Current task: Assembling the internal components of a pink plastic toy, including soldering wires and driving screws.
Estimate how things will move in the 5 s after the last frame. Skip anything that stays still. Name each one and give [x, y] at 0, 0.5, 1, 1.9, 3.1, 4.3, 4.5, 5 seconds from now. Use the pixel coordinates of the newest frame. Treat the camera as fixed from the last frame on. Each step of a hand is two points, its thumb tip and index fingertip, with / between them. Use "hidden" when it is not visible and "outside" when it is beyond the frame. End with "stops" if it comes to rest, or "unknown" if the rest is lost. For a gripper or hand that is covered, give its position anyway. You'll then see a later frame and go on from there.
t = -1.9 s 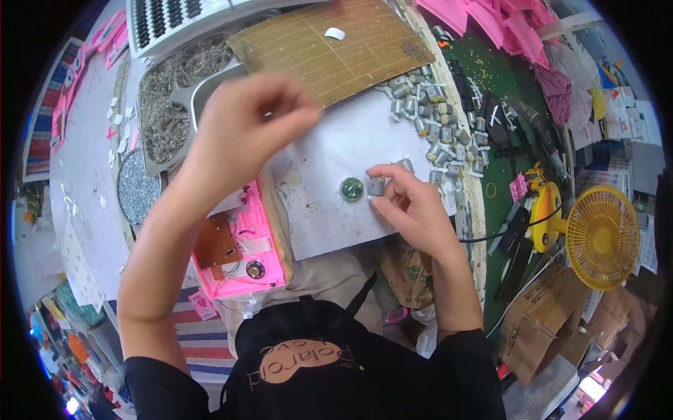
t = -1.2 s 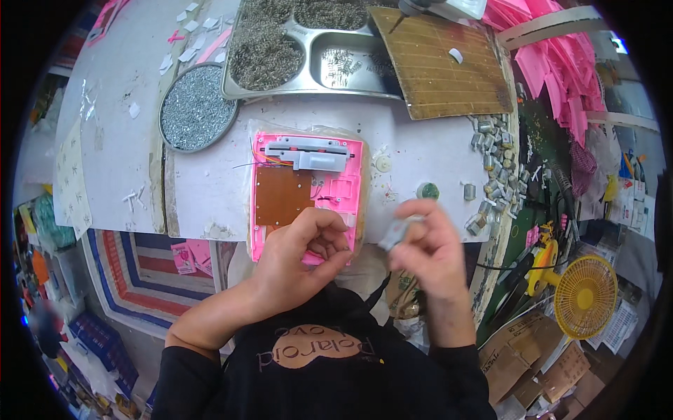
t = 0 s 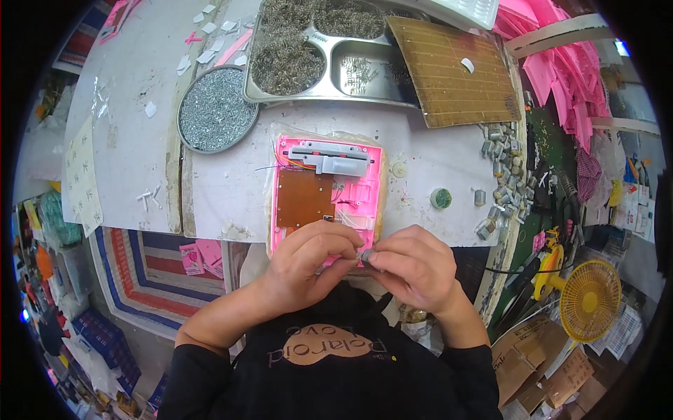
small grey metal motor: [367, 256] [365, 247] [371, 201] [380, 197] [446, 233] [457, 198] [446, 197] [450, 199]
left hand: [351, 262]/[351, 251] [344, 254]/[340, 248] [334, 244]/[341, 216] [317, 208]/[316, 199] [333, 226]/[343, 219] [353, 265]/[359, 255] [343, 262]/[351, 257] [330, 262]/[335, 255]
right hand: [371, 269]/[374, 254] [375, 260]/[370, 247] [373, 213]/[377, 192] [383, 208]/[388, 189] [438, 240]/[442, 218] [457, 212]/[458, 188] [451, 211]/[445, 186] [453, 214]/[446, 188]

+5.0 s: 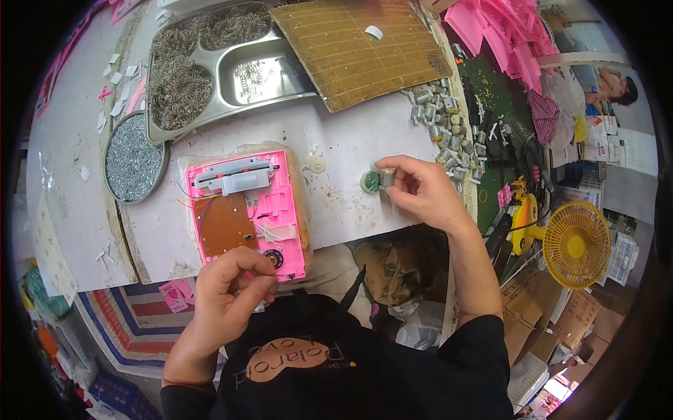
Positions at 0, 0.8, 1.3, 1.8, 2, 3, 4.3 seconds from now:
small grey metal motor: [386, 178] [314, 246] [303, 255] [297, 272] [293, 273] [287, 200] [287, 199]
thin yellow wire: hidden [203, 198] [203, 198] [203, 198] [203, 198] [218, 210] [227, 217]
thin red wire: hidden hidden [199, 206] hidden hidden [211, 209] [217, 216]
left hand: [266, 279]/[268, 271] [288, 275]/[285, 265] [295, 280]/[278, 251] [283, 278]/[276, 271] [280, 279]/[270, 271] [219, 222]/[212, 208] [226, 239]/[217, 234]
right hand: [393, 193]/[379, 168] [316, 268]/[299, 227] [307, 272]/[287, 237] [313, 284]/[294, 272] [310, 284]/[289, 277] [293, 211]/[291, 192] [296, 210]/[292, 192]

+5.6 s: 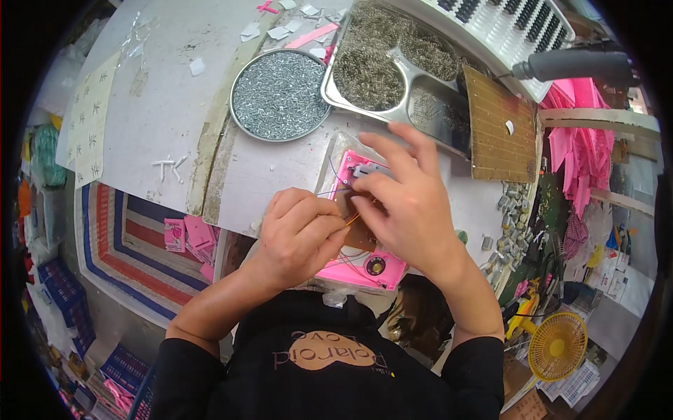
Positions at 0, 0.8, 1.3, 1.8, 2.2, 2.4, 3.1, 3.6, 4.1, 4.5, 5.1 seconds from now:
black soldering iron: hidden hidden hidden hidden hidden [566, 252] [513, 300] [477, 283] [475, 280] [478, 283] [484, 284]
thin yellow wire: [352, 218] [337, 220] [398, 233] [392, 234] hidden hidden hidden hidden hidden hidden hidden
left hand: [337, 228]/[338, 225] [331, 221]/[329, 218] [379, 238]/[395, 221] [375, 241]/[383, 232] [380, 226]/[386, 220] [369, 216]/[372, 213] [384, 224]/[391, 219] stops
right hand: [365, 199]/[367, 188] [361, 209]/[363, 203] [391, 231]/[398, 227] [390, 244]/[396, 237] [429, 245]/[440, 241] [532, 279]/[537, 274] [502, 303]/[509, 288] [435, 279]/[450, 266] [432, 278]/[448, 265] [435, 279]/[453, 268] [441, 283]/[460, 270]

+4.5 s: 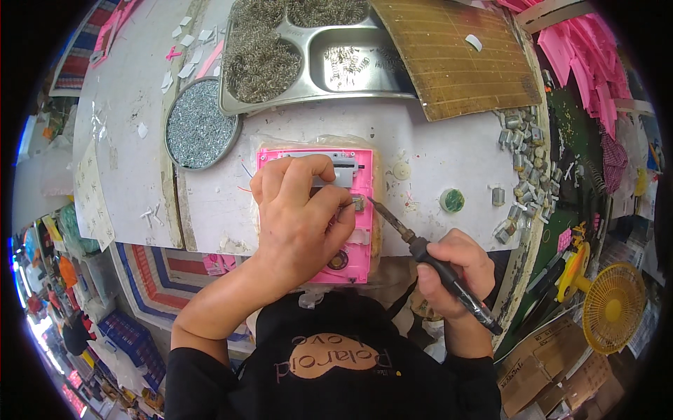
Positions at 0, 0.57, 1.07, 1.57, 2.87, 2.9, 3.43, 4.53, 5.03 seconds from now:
black soldering iron: [441, 272] [451, 273] [455, 275] [445, 282] [435, 278] [435, 279] [447, 283] [446, 281] [373, 183]
thin red wire: [244, 189] hidden hidden hidden hidden hidden hidden [286, 189] [319, 186]
left hand: [343, 209]/[343, 202] [342, 209]/[342, 199] [340, 210]/[342, 201] [339, 222]/[352, 207] [339, 227]/[350, 203] [339, 227]/[350, 203] [337, 221]/[355, 205] [270, 205]/[270, 196] [313, 188]/[314, 182]
right hand: [413, 263]/[431, 246] [421, 267]/[441, 247] [424, 270]/[442, 249] [418, 275]/[436, 257] [406, 272]/[421, 256] [406, 272]/[421, 256] [418, 274]/[434, 258] [427, 269]/[449, 249] [348, 194]/[354, 138]

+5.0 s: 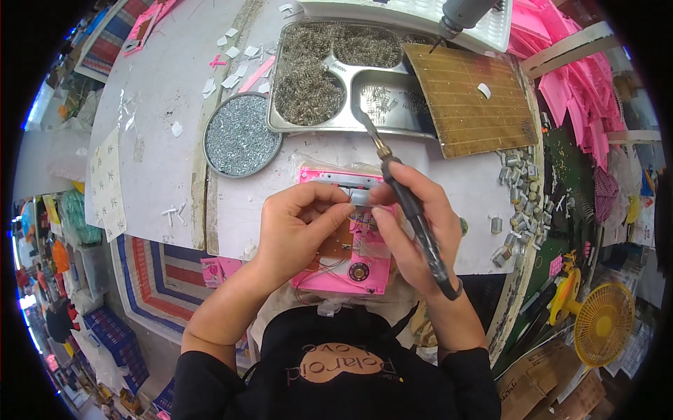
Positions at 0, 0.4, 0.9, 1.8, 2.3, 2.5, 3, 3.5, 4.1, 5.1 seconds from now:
black soldering iron: [406, 203] [388, 192] [379, 210] [414, 269] [407, 267] [409, 267] [415, 265] [410, 262] [410, 259] [429, 273]
thin red wire: [352, 205] [348, 203] [346, 211] stops
left hand: [345, 207]/[346, 201] [341, 208]/[342, 206] [335, 213]/[332, 211] [336, 216]/[332, 211] [335, 214]/[331, 209] [338, 215]/[332, 211] [338, 215]/[330, 214] [340, 214]/[332, 212] stops
right hand: [378, 213]/[390, 167] [352, 201]/[360, 151] [360, 222]/[362, 187] [401, 270]/[409, 255] [393, 268]/[400, 252] [398, 262]/[394, 255] [403, 267]/[407, 252] [397, 259]/[396, 246] [398, 259]/[399, 243] [414, 270]/[420, 257]

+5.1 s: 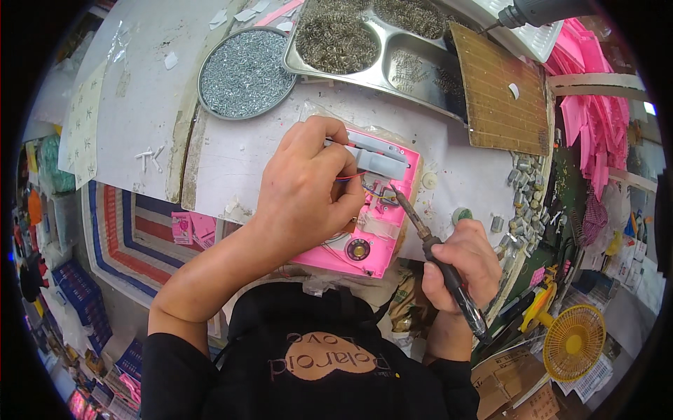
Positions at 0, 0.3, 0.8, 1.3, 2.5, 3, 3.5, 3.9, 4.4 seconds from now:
black soldering iron: [442, 264] [445, 264] [459, 239] [459, 259] [441, 282] [460, 288] [454, 284] [439, 281] [439, 280]
thin red wire: [348, 178] [343, 175] [336, 170] stops
left hand: [347, 179]/[344, 172] [350, 183]/[346, 172] [373, 222]/[378, 214] [358, 236]/[365, 230] [341, 245]/[354, 233] stops
right hand: [423, 258]/[437, 245] [428, 261]/[445, 248] [422, 250]/[461, 226] [433, 270]/[460, 250] [415, 278]/[411, 267] [445, 288]/[448, 271] [439, 286]/[441, 269] [421, 282]/[421, 267] [417, 279]/[418, 262]

